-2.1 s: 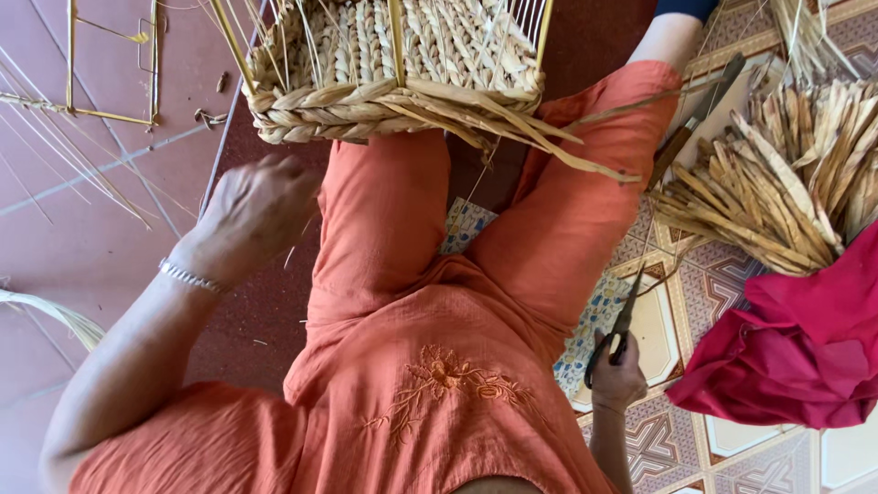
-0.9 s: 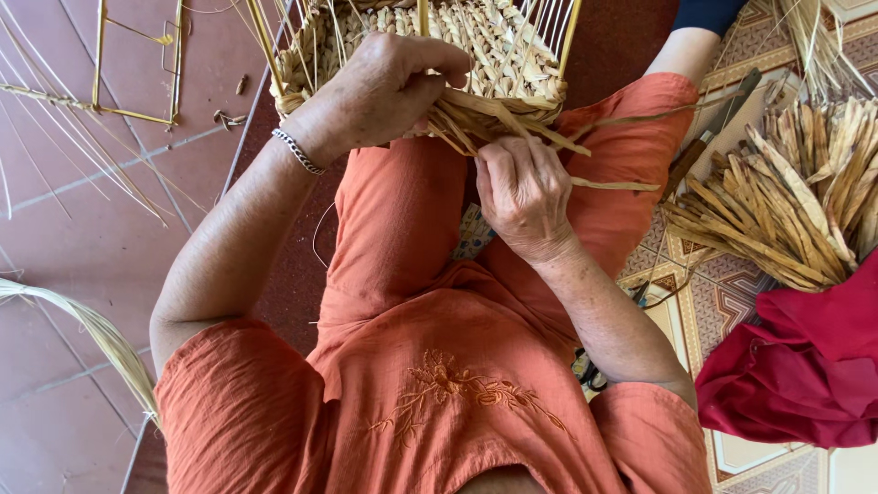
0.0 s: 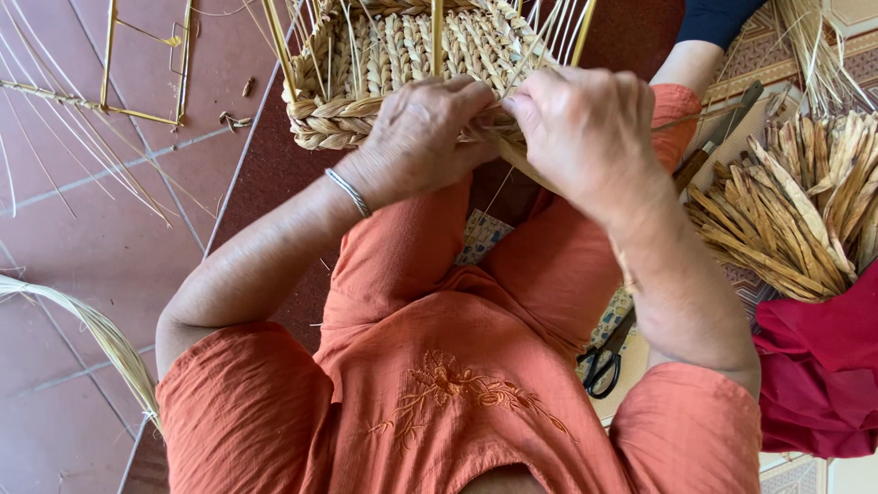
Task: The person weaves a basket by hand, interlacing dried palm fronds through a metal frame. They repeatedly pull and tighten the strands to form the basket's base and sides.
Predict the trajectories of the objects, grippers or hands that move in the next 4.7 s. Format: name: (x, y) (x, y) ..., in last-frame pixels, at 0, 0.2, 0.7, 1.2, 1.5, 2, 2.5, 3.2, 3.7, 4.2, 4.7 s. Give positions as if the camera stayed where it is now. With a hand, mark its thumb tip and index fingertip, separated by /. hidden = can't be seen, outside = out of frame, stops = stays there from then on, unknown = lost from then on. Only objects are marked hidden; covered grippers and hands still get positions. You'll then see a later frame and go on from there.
woven basket on metal frame: (423, 69) (426, 75) (454, 66) (457, 72) (466, 67) (437, 74) (422, 73) (420, 70) (419, 70) (401, 69) (423, 51)
long dried palm strand: hidden hidden hidden hidden hidden (680, 182) (619, 120) (635, 126) (628, 123) (607, 112) (544, 111)
left hand: (489, 141)/(480, 120) (484, 113)/(481, 94) (475, 99)/(469, 92) (468, 110)/(464, 103) (474, 108)/(474, 102) (465, 116)/(465, 110) (453, 133)/(456, 122) (457, 136)/(462, 125) (463, 136)/(462, 127) (462, 79)/(456, 1) (479, 103)/(511, 83)
right hand: (506, 97)/(523, 104) (521, 99)/(535, 104) (534, 120)/(560, 126) (721, 242)/(718, 226) (730, 228)/(732, 223) (553, 127)/(579, 126) (528, 115)/(534, 114) (516, 94)/(522, 81) (478, 107)/(494, 107) (498, 153)/(522, 138) (563, 112)/(566, 95)

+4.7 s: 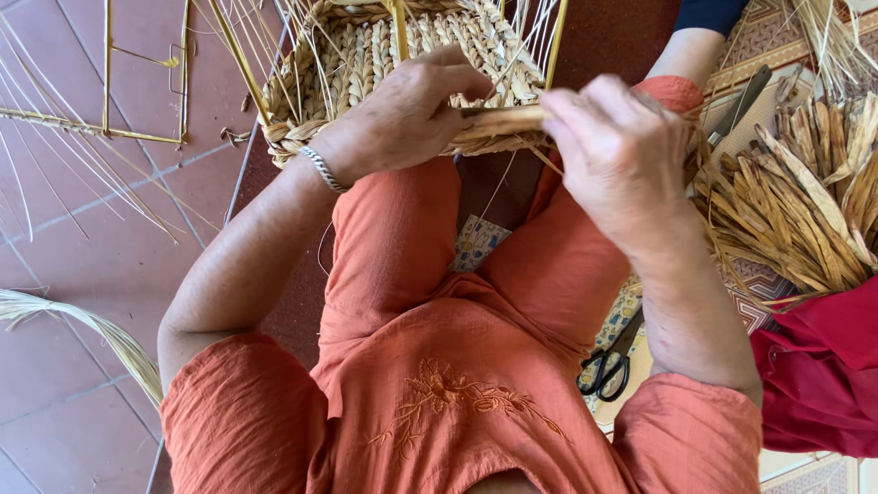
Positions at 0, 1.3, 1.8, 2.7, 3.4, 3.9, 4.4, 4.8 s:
woven basket on metal frame: (398, 62) (389, 74) (385, 74) (397, 70) (400, 71) (366, 58) (398, 74) (394, 78)
long dried palm strand: (521, 118) (646, 164) (596, 142) (696, 153) (529, 107) (624, 148) stops
left hand: (456, 112)/(487, 90) (465, 87)/(455, 51) (492, 84)/(476, 92) (505, 140)/(486, 127) (496, 109)/(486, 94) (465, 80)/(463, 59) (490, 103)/(501, 96) (475, 151)/(513, 118)
right hand: (538, 118)/(540, 101) (512, 117)/(535, 122) (517, 168)/(527, 163) (535, 91)/(557, 102) (518, 108)/(556, 108) (717, 189)/(743, 172) (494, 210)/(566, 152) (505, 211)/(567, 146)

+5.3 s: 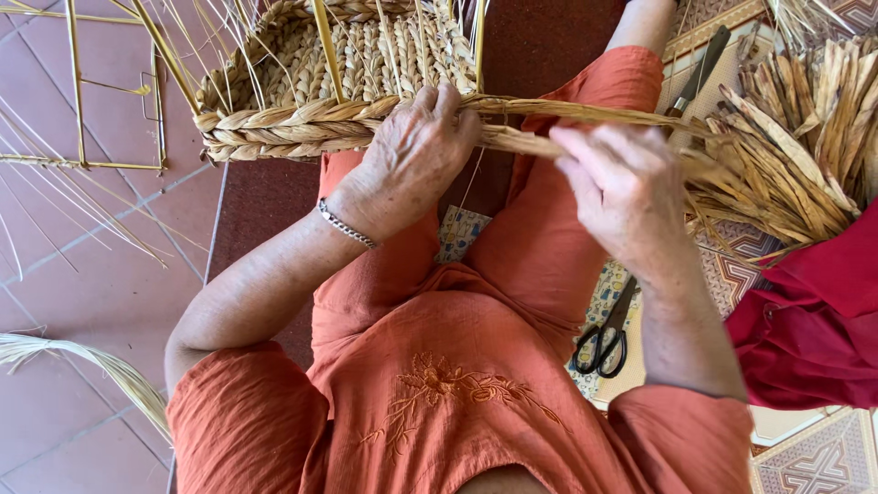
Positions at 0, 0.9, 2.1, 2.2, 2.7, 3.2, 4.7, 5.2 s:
long dried palm strand: (583, 111) outside (546, 0) (537, 82) (558, 102) hidden (578, 17) outside
left hand: (445, 135)/(454, 115) (457, 74)/(453, 74) (474, 52)/(473, 32) (473, 54)/(469, 36) (488, 63)/outside (500, 99)/(495, 80) (479, 113)/(484, 101) (463, 133)/(480, 95)
right hand: (551, 160)/(551, 136) (486, 50)/(463, 7) (562, 38)/(543, 60) (603, 52)/(585, 63) (663, 96)/(635, 97) (522, 162)/(545, 110) (494, 57)/(500, 67) (489, 53)/(485, 49)

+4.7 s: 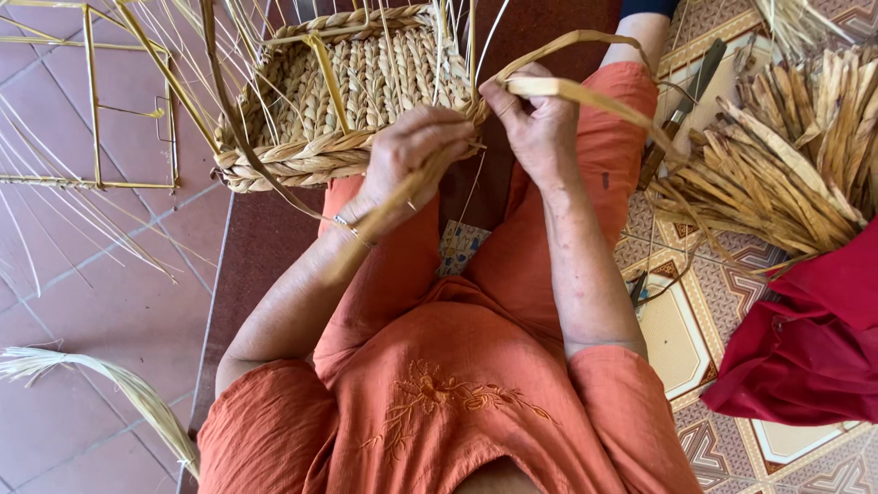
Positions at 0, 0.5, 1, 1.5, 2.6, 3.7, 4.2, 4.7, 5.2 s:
woven basket on metal frame: (350, 99) (340, 97) (333, 94) (335, 97) (335, 96) (366, 84) (332, 96) (337, 91) (304, 104)
long dried palm strand: (562, 44) outside (546, 15) (435, 66) (335, 141) (398, 114) (379, 127) hidden hidden
left hand: (468, 136)/(473, 125) (453, 156)/(467, 120) (458, 73)/(429, 8) (423, 146)/(437, 151) (356, 231)/(359, 214) (391, 143)/(379, 98) (358, 163)/(347, 138) (326, 132)/(327, 123) (394, 54)/(385, 38)
right hand: (482, 82)/(489, 91) (479, 78)/(475, 73) (466, 92)/(459, 93) (459, 82)/(473, 63) (472, 130)/(450, 115) (437, 120)/(433, 115) (423, 85)/(433, 71) (412, 131)/(404, 112) (424, 106)/(419, 100)

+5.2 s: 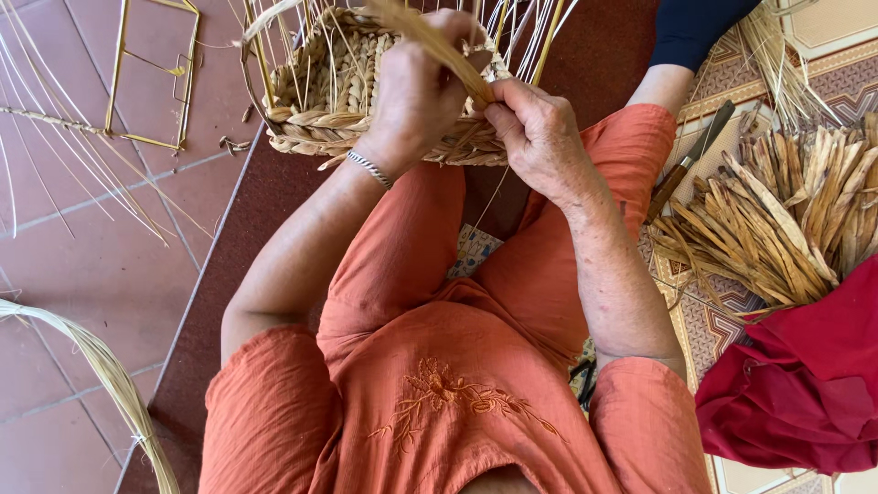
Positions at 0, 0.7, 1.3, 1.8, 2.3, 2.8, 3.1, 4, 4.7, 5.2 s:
woven basket on metal frame: (370, 82) (399, 86) (391, 84) (388, 86) (364, 79) (375, 87) (393, 83) (490, 91) (505, 97) (471, 88)
left hand: (468, 51)/(462, 34) (377, 117)/(377, 106) (398, 188)/(385, 150) (370, 147)/(381, 125) (426, 102)/(419, 73) (441, 165)/(438, 136) (373, 112)/(362, 94) (410, 136)/(411, 129) (408, 140)/(410, 120) (459, 179)/(467, 169)
right hand: (485, 106)/(482, 99) (457, 116)/(468, 118) (466, 84)/(447, 87) (453, 133)/(450, 114) (463, 105)/(464, 102) (435, 104)/(440, 103) (436, 103)/(449, 106) (635, 135)/(640, 131) (711, 212)/(710, 215) (499, 194)/(503, 187)

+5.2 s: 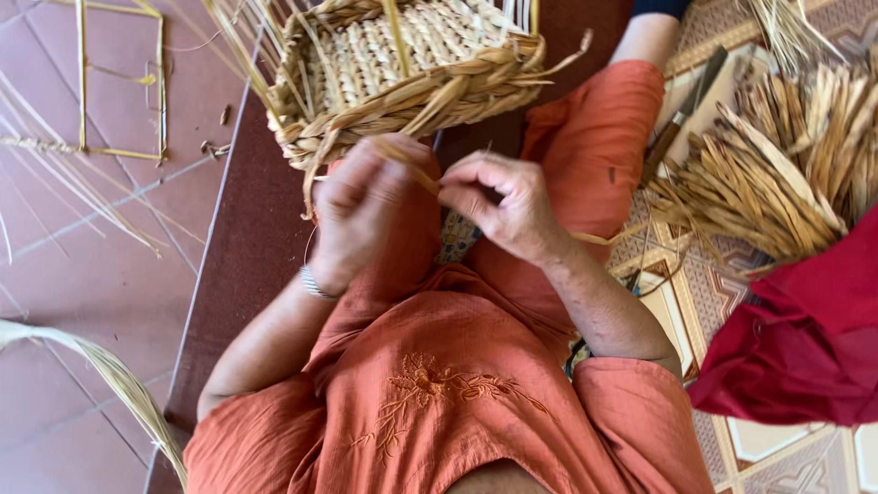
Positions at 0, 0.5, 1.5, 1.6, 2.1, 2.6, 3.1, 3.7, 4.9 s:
woven basket on metal frame: (401, 71) (356, 72) (348, 78) (347, 77) (340, 73) (365, 65) (350, 63) (338, 80) (331, 71)
dried palm strand: (432, 185) (399, 165) (339, 129) (336, 129) hidden hidden hidden hidden hidden
right hand: (454, 180)/(458, 171) (429, 60)/(431, 56) (422, 61)/(409, 68) (414, 69)/(399, 78) (403, 68)/(411, 58) (420, 89)/(416, 90) (392, 79)/(402, 76) (375, 81)/(383, 72) (367, 105)/(363, 91)

